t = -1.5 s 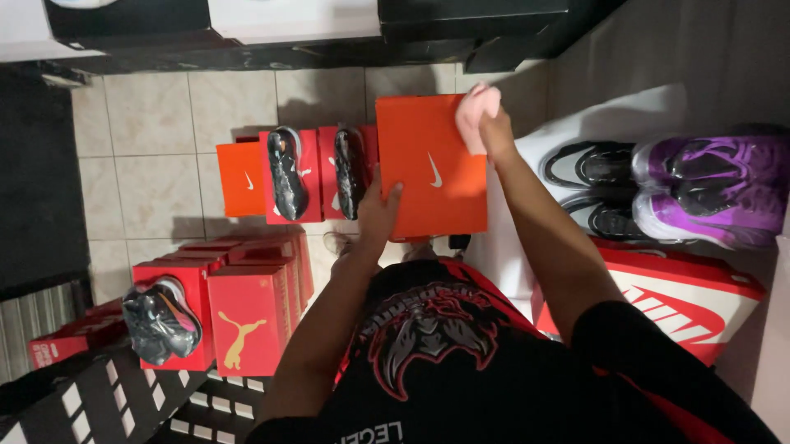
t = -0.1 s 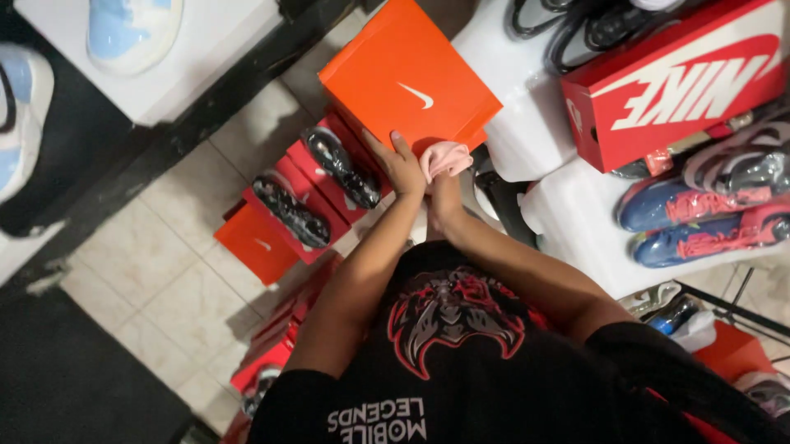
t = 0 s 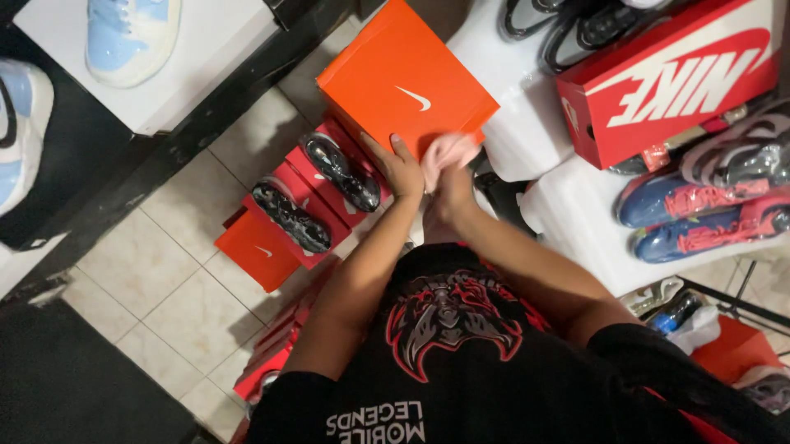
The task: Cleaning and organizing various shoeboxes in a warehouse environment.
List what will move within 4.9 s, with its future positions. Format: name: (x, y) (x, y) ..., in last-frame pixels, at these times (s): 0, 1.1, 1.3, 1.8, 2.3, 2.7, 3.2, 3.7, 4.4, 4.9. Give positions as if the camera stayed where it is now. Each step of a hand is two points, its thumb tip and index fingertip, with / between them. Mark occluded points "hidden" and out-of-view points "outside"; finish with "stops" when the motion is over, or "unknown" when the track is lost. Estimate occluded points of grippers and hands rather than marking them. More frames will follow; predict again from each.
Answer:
pink cloth: (448, 154) (376, 134) (360, 141) (329, 77) (330, 86) (360, 119) (397, 156) (444, 82) (419, 66) (303, 67)
orange Nike shoebox: (409, 91) (413, 88) (412, 90) (417, 86) (414, 85) (416, 84) (418, 79) (409, 88) (401, 94) (363, 125)
left hand: (395, 137)/(361, 134) (392, 147)/(372, 134) (374, 138)/(379, 144) (347, 67)/(364, 91) (355, 86)/(355, 92) (379, 115)/(378, 115) (417, 151)/(398, 156) (464, 90)/(433, 71) (345, 134)/(328, 127) (286, 170)/(255, 153)
right hand: (447, 155)/(436, 153) (430, 134)/(420, 100) (440, 109)/(449, 17) (436, 104)/(447, 21) (435, 103)/(449, 22) (437, 105)/(450, 21) (440, 97)/(454, 16) (447, 131)/(441, 76) (422, 85)/(417, 93) (317, 108)/(307, 85)

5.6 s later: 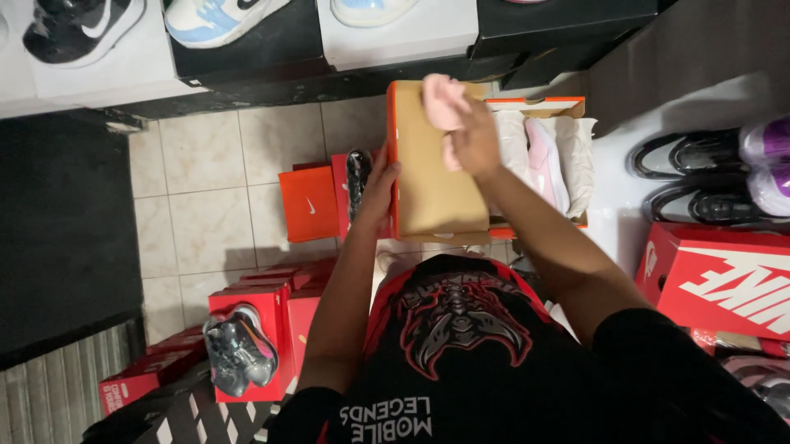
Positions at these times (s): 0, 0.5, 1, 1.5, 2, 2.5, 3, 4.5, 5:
pink cloth: (444, 104) (471, 100) (453, 114) (442, 110) (468, 109) (423, 110) (615, 176) (410, 234) (328, 241)
orange Nike shoebox: (488, 163) (491, 165) (484, 165) (488, 164) (482, 166) (489, 169) (521, 167) (338, 188) (287, 207)
left hand: (402, 162)/(389, 139) (396, 169)/(385, 148) (395, 169)/(383, 145) (400, 168)/(388, 140) (396, 173)/(383, 140) (400, 175)/(389, 144) (449, 165)/(432, 135) (298, 201)/(286, 193) (249, 214)/(243, 206)
right hand: (445, 136)/(446, 105) (458, 134)/(465, 109) (442, 166)/(450, 127) (429, 162)/(442, 117) (442, 137)/(458, 116) (432, 145)/(429, 124) (611, 167)/(611, 142) (385, 214)/(386, 202) (318, 224)/(319, 219)

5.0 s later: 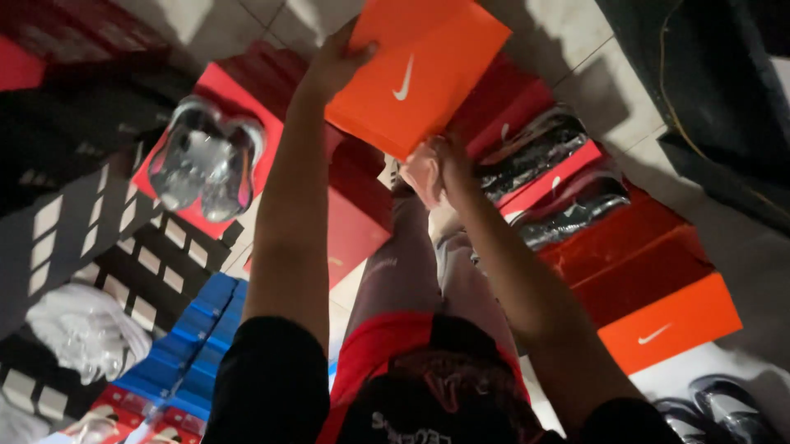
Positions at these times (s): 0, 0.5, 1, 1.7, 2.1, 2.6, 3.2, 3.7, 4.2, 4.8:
pink cloth: (423, 173) (411, 138) (473, 78) (472, 89) (441, 119) (684, 367) (718, 306) (702, 291) (739, 290) (673, 295)
orange Nike shoebox: (413, 68) (430, 57) (442, 60) (434, 63) stops
left hand: (376, 44)/(374, 12) (394, 34)/(387, 20) (380, 79)/(376, 81) (380, 73)/(378, 82) (378, 83)/(357, 79) (591, 265)/(600, 231) (626, 301)/(632, 273) (638, 309)/(644, 285) (638, 309)/(640, 279) (633, 295)/(635, 272)
right hand: (433, 144)/(436, 134) (413, 109)/(403, 117) (475, 65)/(480, 46) (473, 45)/(500, 17) (452, 102)/(475, 67) (698, 379)/(719, 354) (679, 311)/(685, 310) (732, 284)/(713, 252) (729, 292)/(752, 287) (633, 306)/(668, 289)

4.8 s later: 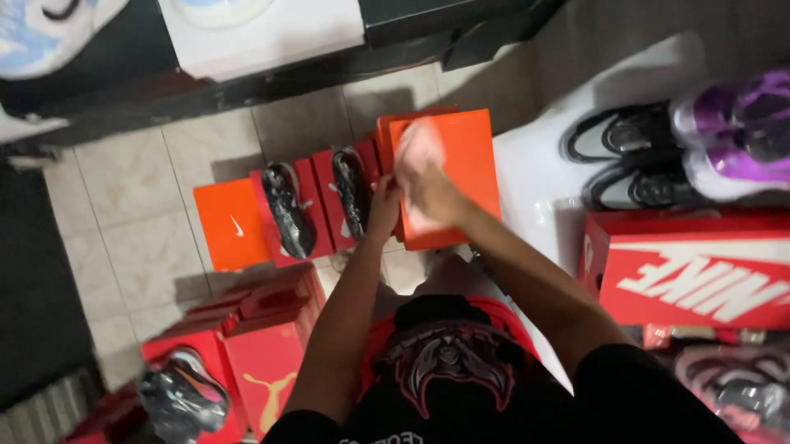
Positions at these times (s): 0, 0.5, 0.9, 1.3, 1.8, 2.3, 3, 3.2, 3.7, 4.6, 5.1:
pink cloth: (420, 154) (406, 153) (437, 191) (446, 172) (462, 131) (465, 179) (482, 235) (472, 230) (466, 225) (367, 197) (379, 116)
orange Nike shoebox: (447, 179) (450, 180) (449, 182) (449, 179) (434, 181) (432, 178) (433, 173) (431, 174) (437, 176) stops
left hand: (402, 183)/(395, 172) (405, 191)/(398, 172) (410, 184)/(397, 159) (406, 183)/(395, 160) (394, 181)/(386, 164) (394, 185)/(383, 164) (392, 186)/(376, 165) (394, 184)/(378, 163) (397, 187)/(383, 165) (392, 195)/(382, 191) (383, 136)/(373, 120)
right hand: (417, 187)/(412, 156) (395, 174)/(387, 159) (436, 200)/(428, 179) (441, 226)/(433, 170) (441, 143)/(457, 104) (460, 162)/(474, 154) (485, 214)/(488, 220) (494, 227)/(482, 229) (475, 213)/(464, 225) (423, 185)/(442, 142) (440, 197)/(483, 139)

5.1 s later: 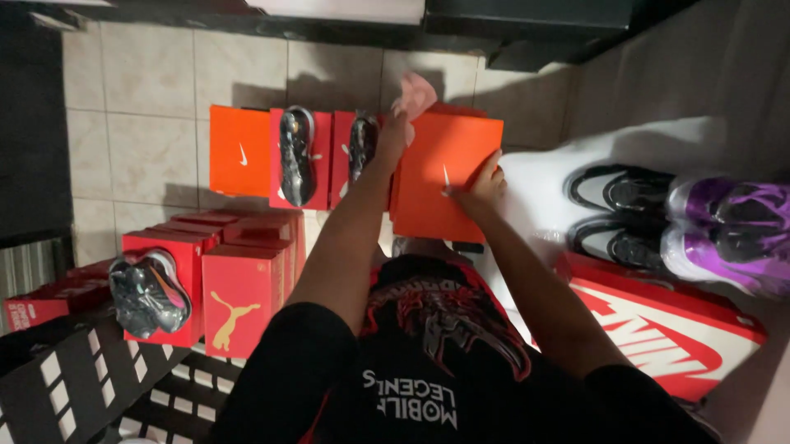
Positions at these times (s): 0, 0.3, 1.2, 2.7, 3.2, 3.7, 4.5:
pink cloth: (415, 96) (393, 174) (406, 164) (246, 216) (282, 192) (275, 202) (299, 183)
orange Nike shoebox: (448, 176) (450, 172) (455, 173) (246, 144) (249, 131) (242, 143) (228, 140)
left hand: (412, 117)/(407, 98) (395, 185)/(396, 192) (412, 182)/(400, 164) (240, 230)/(240, 207) (269, 187)/(269, 181) (263, 196)/(265, 195) (297, 202)/(305, 165)
right hand: (445, 192)/(502, 152) (443, 187)/(503, 149) (454, 178)/(505, 146) (253, 145)/(291, 136) (261, 118)/(246, 84) (262, 129)/(243, 97) (278, 195)/(310, 169)

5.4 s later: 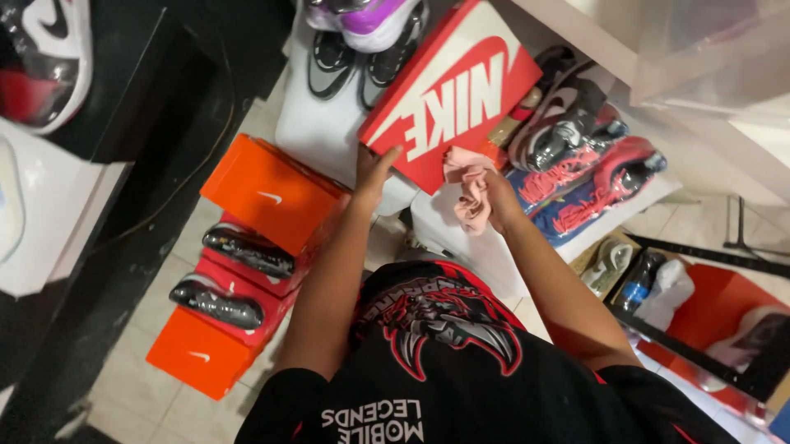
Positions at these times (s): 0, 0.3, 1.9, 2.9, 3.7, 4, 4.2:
pink cloth: (470, 187) (477, 192) (337, 244) (347, 221) (331, 262) (391, 263) (499, 236)
red shoebox with large white NIKE logo: (454, 99) (409, 147) (232, 213) (252, 190) (254, 190) (238, 203) (238, 205)
left hand: (404, 143)/(371, 133) (360, 184)/(335, 163) (220, 172)/(217, 149) (262, 228)/(271, 233) (256, 223)/(262, 224) (238, 230)/(212, 215) (330, 197)/(327, 179)
right hand: (476, 175)/(464, 175) (492, 165)/(488, 175) (330, 235)/(331, 240) (349, 191)/(352, 196) (339, 231)/(336, 242) (423, 241)/(396, 237) (532, 226)/(517, 213)

